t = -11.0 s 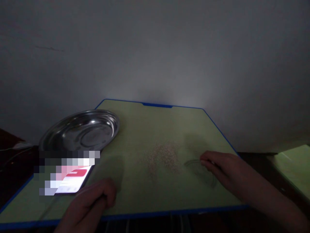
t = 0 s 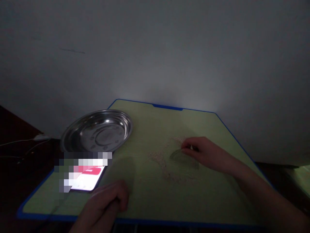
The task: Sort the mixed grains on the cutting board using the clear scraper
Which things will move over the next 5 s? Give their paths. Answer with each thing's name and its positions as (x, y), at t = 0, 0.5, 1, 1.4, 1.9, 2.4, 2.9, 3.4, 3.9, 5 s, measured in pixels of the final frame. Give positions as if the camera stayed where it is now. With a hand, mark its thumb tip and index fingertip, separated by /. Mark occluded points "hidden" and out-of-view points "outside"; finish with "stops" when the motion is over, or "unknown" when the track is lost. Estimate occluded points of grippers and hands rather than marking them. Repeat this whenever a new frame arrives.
clear semicircular plastic scraper: (185, 159) (191, 171) (192, 167) (179, 176) (184, 177) (190, 183) (191, 183) (188, 186) (193, 197) (188, 197)
pile of pale grains: (175, 164) (176, 165) (178, 157) stops
right hand: (182, 150)/(181, 156) (189, 163)/(189, 170) (193, 160)/(190, 165) (182, 167)/(180, 172) (186, 165)/(184, 171) (188, 173)/(187, 181) (193, 172)/(190, 178) (190, 175)/(188, 183) (191, 183)/(189, 192) (187, 185)/(187, 195)

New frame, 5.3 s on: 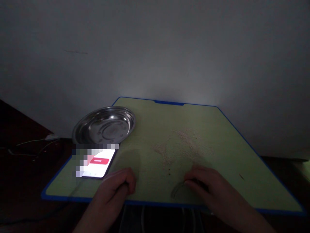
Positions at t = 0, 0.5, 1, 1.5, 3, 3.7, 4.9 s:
clear semicircular plastic scraper: (187, 192) (188, 186) (186, 173) (182, 176) (185, 176) (184, 174) (183, 179)
right hand: (187, 180)/(186, 189) (188, 177)/(185, 185) (188, 164)/(185, 170) (185, 166)/(182, 173) (184, 169)/(183, 177) (183, 163)/(182, 170) (184, 168)/(182, 176)

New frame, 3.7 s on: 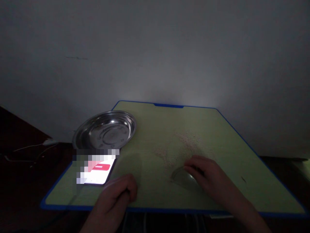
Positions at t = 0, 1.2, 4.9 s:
clear semicircular plastic scraper: (186, 178) (186, 183) (216, 132)
right hand: (185, 166)/(184, 174) (186, 172)/(184, 180) (221, 128)/(218, 133)

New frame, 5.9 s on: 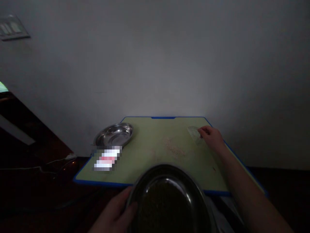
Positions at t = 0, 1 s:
steel bowl of green beans: (169, 210) (149, 121)
left hand: (136, 202)/(139, 187) (141, 122)/(140, 121)
right hand: (197, 129)/(197, 127) (196, 129)/(196, 135)

